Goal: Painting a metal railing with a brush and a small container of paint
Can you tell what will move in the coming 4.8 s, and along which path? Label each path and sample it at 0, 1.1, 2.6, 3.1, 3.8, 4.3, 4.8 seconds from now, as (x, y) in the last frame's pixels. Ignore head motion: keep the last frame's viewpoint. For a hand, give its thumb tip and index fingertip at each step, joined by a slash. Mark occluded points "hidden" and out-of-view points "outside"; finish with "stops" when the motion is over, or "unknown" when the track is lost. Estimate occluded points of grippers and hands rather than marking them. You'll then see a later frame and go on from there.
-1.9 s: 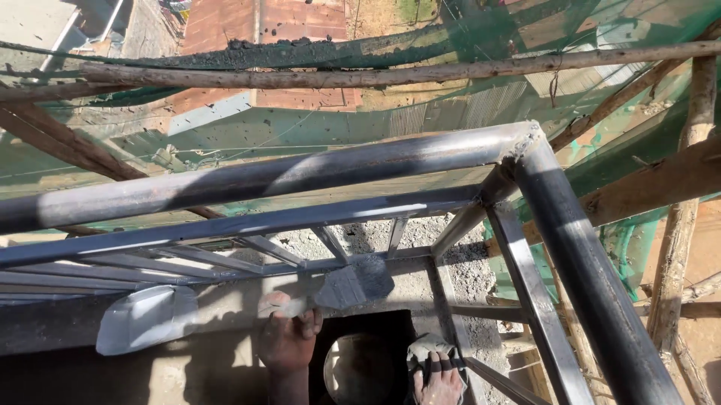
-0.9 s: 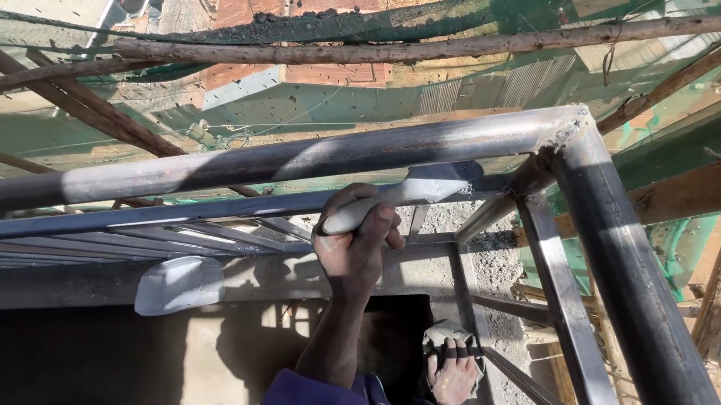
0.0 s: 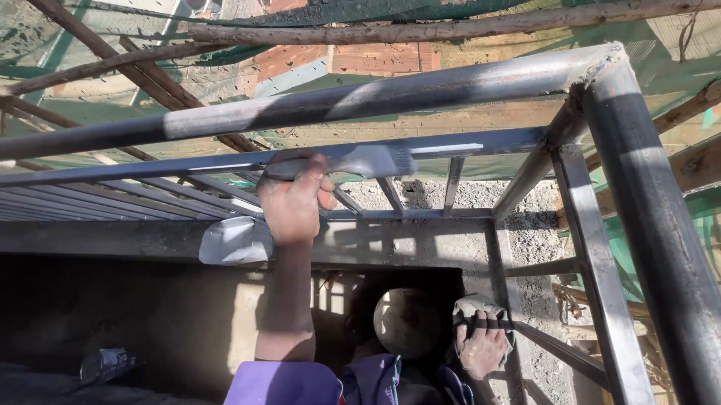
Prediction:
paintbrush: (344, 162) (399, 182) (163, 184) (175, 174) (301, 213) (270, 226) (273, 224)
grey-green rag: (481, 318) (479, 318) (472, 321) (465, 328) (472, 325) stops
left hand: (320, 156)/(321, 161) (355, 211)/(356, 191) (121, 191)/(121, 186) (128, 177)/(140, 179) (305, 216)/(302, 209) (276, 236)/(262, 241) (283, 237)/(272, 241)

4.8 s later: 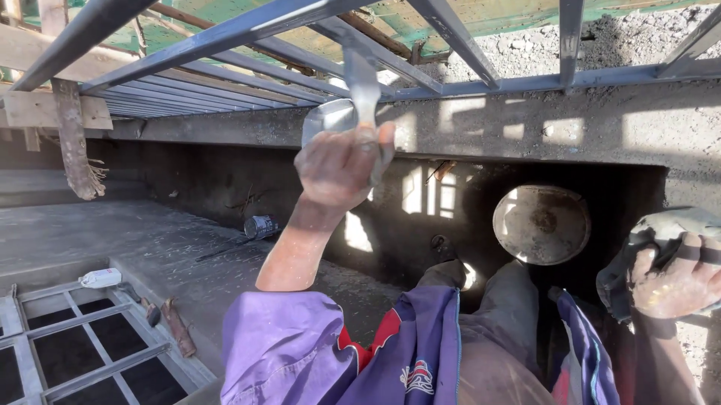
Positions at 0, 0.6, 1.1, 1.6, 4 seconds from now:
paintbrush: (365, 99) (304, 145) (334, 124) (306, 140) (334, 177)
grey-green rag: (665, 242) (644, 264) (648, 261) (653, 258) (664, 251)
left hand: (381, 119)/(365, 126) (307, 153)/(294, 155) (334, 118)/(329, 119) (276, 144)/(295, 152) (316, 208)/(327, 206)
right hand: (658, 242)/(691, 234) (659, 245)/(666, 246) unknown

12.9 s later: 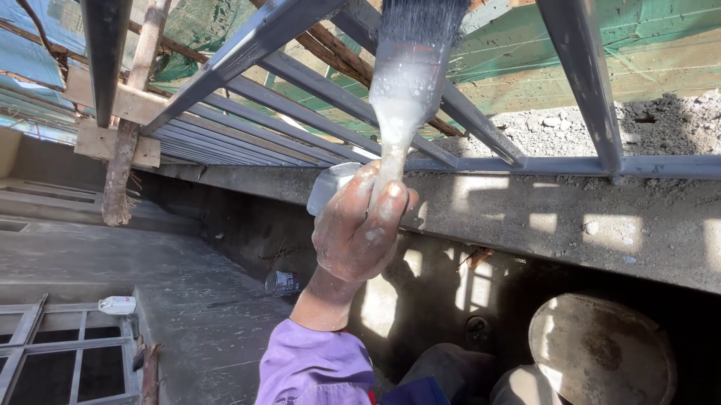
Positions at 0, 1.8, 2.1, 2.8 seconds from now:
paintbrush: (402, 107) (524, 57) (581, 54) (599, 37)
left hand: (413, 193)/(404, 185) (509, 147)/(502, 159) (491, 160)/(508, 114) (504, 123)/(534, 110)

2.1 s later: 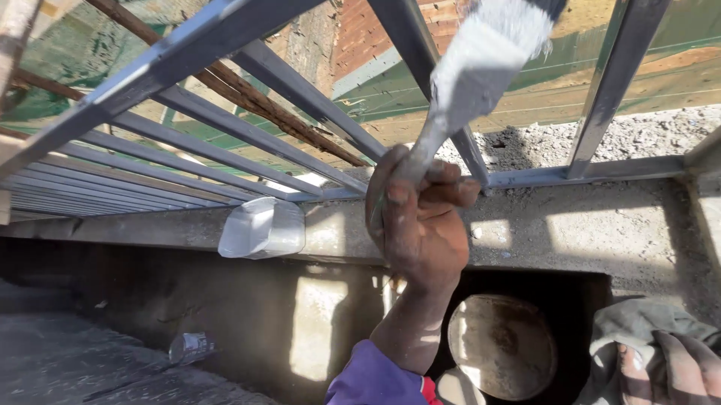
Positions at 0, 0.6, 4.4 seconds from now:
paintbrush: (456, 99) (466, 86) (518, 165)
grey-green rag: (642, 337) (648, 333) (660, 349)
left hand: (401, 188)/(409, 147) (407, 155)/(429, 143) (465, 287)/(448, 255)
right hand: (626, 350)/(631, 346) (608, 343)/(624, 325) (615, 339)/(627, 341)

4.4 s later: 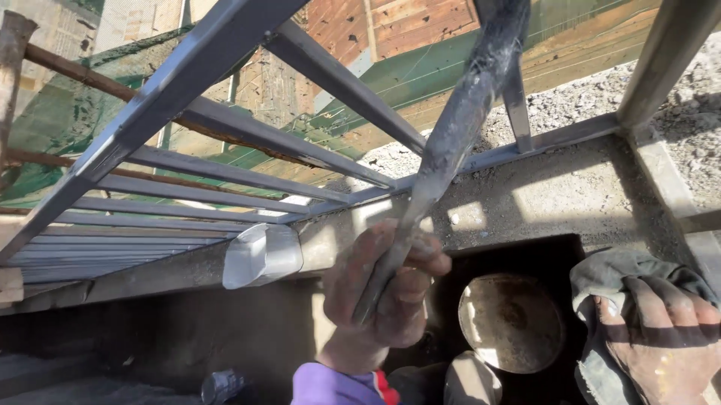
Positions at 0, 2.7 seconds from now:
paintbrush: (439, 163) (560, 40)
grey-green rag: (636, 298) (598, 362)
left hand: (421, 278)/(390, 253) (558, 174)/(555, 88)
right hand: (596, 297)/(606, 296) (631, 387)/(657, 388)

